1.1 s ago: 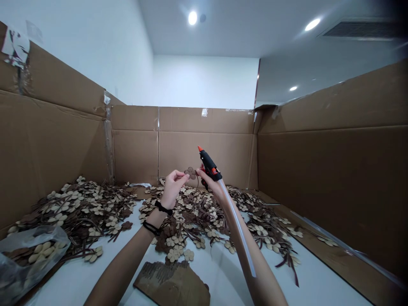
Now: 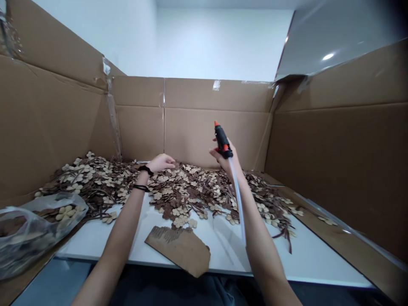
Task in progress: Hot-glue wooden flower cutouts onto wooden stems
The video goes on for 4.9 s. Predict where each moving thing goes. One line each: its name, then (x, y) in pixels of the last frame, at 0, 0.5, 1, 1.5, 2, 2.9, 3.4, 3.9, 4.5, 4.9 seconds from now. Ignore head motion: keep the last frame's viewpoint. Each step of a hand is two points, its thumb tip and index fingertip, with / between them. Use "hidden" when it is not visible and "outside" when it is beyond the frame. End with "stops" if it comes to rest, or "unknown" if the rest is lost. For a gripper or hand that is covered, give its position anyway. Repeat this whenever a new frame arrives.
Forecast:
black and orange hot glue gun: (222, 141) (245, 135) (243, 134) (229, 139) (204, 146) (215, 148) (214, 149) (213, 148) (218, 141) (220, 140)
brown wooden flower cutout with stem: hidden hidden hidden (193, 169) (194, 154) (191, 148) (192, 148) (189, 146) (195, 148) (198, 149)
left hand: (175, 154)/(174, 156) (157, 148)/(164, 150) (203, 194)/(205, 193) (192, 162)/(196, 165) (193, 150)/(194, 151) (190, 145)/(192, 150) (191, 145)/(192, 150) (188, 143)/(189, 148) unknown
right hand: (210, 150)/(214, 141) (229, 143)/(230, 135) (226, 141)/(229, 132) (216, 146)/(216, 142) (195, 156)/(199, 152) (216, 147)/(212, 161) (216, 145)/(216, 163) (213, 142)/(215, 160) (205, 145)/(208, 149) (205, 150)/(210, 148)

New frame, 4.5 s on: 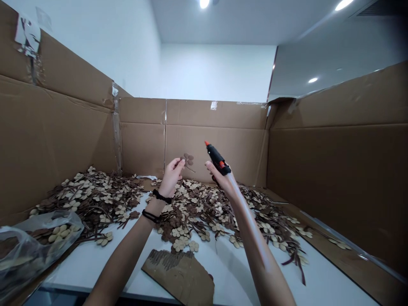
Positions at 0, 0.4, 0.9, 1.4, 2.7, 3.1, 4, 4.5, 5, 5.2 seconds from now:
black and orange hot glue gun: (217, 159) (220, 158) (225, 156) (211, 164) (218, 160) (223, 157) (226, 158) (224, 158) (222, 158) (218, 160)
brown wooden flower cutout with stem: (195, 165) (198, 167) (197, 188) (195, 175) (199, 165) (203, 165) (205, 165) (204, 165) (205, 165) (201, 166)
right hand: (205, 163)/(208, 166) (205, 167)/(210, 166) (210, 165)/(217, 164) (206, 176)/(200, 170) (203, 169)/(208, 168) (209, 166)/(214, 164) (212, 165)/(216, 164) (211, 166)/(215, 166) (210, 166)/(214, 165) (206, 167)/(211, 166)

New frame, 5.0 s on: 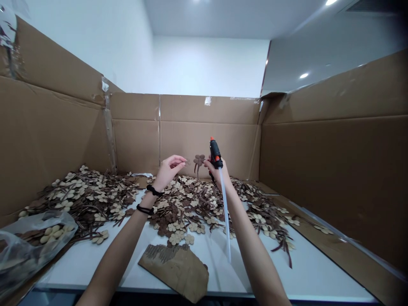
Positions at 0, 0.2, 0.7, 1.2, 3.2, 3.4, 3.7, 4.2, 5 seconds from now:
black and orange hot glue gun: (215, 153) (211, 155) (220, 152) (221, 151) hidden (206, 158) (208, 156) (206, 155) (213, 155)
brown wooden flower cutout with stem: (199, 161) (194, 162) (203, 159) (203, 158) (193, 170) (193, 168) (192, 166) (191, 166) hidden
left hand: (186, 164)/(186, 162) (186, 163)/(185, 162) (187, 196)/(192, 200) (195, 196)/(190, 198) (190, 168)/(187, 171) (190, 166)/(186, 169) (189, 163)/(185, 165) (188, 162)/(189, 164) (175, 181)/(173, 182)

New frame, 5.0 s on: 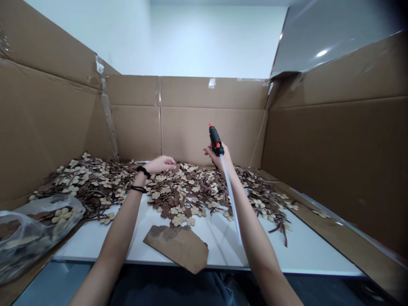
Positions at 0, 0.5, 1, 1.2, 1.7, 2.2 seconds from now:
black and orange hot glue gun: (215, 140) (218, 139) (214, 139) (215, 139) (206, 142) (205, 142)
left hand: (176, 168)/(174, 168) (153, 142)/(153, 142) (174, 141)/(176, 148) (178, 143)/(178, 153) (189, 145)/(192, 152) (193, 148)/(199, 151)
right hand: (204, 148)/(209, 148) (206, 147)/(210, 147) (202, 148)/(207, 148) (203, 148)/(208, 148) (193, 151)/(195, 149) (199, 151)/(199, 151)

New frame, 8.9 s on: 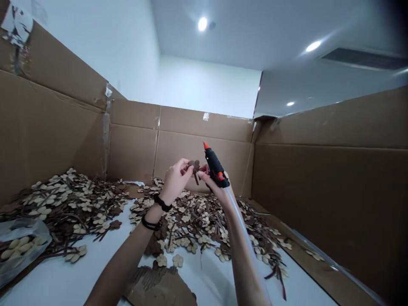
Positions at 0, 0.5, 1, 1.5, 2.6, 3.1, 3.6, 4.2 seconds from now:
black and orange hot glue gun: (215, 166) (208, 173) (210, 174) (210, 175) (213, 167) stops
brown wooden flower cutout with stem: (194, 167) (182, 170) (183, 171) (183, 172) (192, 178) stops
left hand: (194, 167)/(194, 168) (179, 166)/(183, 168) (181, 166)/(186, 170) (181, 166)/(187, 171) (185, 189)/(186, 193) (190, 200)/(190, 197) (186, 192)/(185, 195) (189, 176)/(187, 178)
right hand: (200, 172)/(203, 171) (211, 171)/(205, 182) (215, 169)/(209, 185) (213, 170)/(212, 187) (199, 175)/(204, 173) stops

